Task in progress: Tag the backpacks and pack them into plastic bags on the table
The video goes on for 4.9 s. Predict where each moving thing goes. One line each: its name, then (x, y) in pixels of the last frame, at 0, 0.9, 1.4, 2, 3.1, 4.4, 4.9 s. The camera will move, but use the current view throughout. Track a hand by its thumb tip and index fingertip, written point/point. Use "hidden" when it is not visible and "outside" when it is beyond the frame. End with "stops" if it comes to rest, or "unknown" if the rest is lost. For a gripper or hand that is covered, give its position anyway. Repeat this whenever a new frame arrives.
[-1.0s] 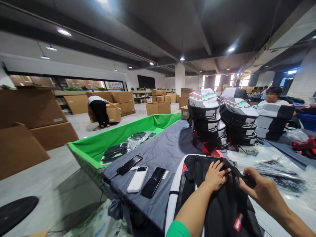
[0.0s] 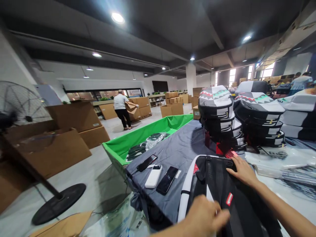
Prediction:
black and white backpack: (222, 201) (227, 213) (224, 205) (223, 199) (223, 204) (230, 217) (231, 215)
left hand: (225, 204)/(220, 200) (212, 171)/(214, 169) (231, 184)/(226, 171) (229, 177)/(225, 166) (225, 215)/(225, 203) (230, 205)/(226, 187) (229, 204)/(231, 192)
right hand: (227, 167)/(227, 160) (229, 178)/(225, 173) (229, 168)/(228, 168) unknown

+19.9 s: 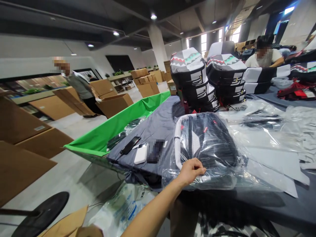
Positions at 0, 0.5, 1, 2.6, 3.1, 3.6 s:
left hand: (206, 171)/(203, 175) (207, 171)/(203, 173) (207, 170)/(203, 173) (186, 169)/(185, 171) stops

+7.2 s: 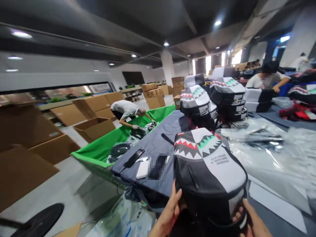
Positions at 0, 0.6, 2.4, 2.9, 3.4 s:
white wrapping sheet: (276, 207) (279, 205) outside outside outside
left hand: (182, 186)/(183, 176) (230, 222)/(228, 226) (201, 213)/(202, 224) (198, 217)/(200, 218) (225, 236)/(220, 231)
right hand: (239, 201)/(234, 216) (265, 198)/(271, 203) (234, 231)/(232, 218) (242, 228)/(220, 221) unknown

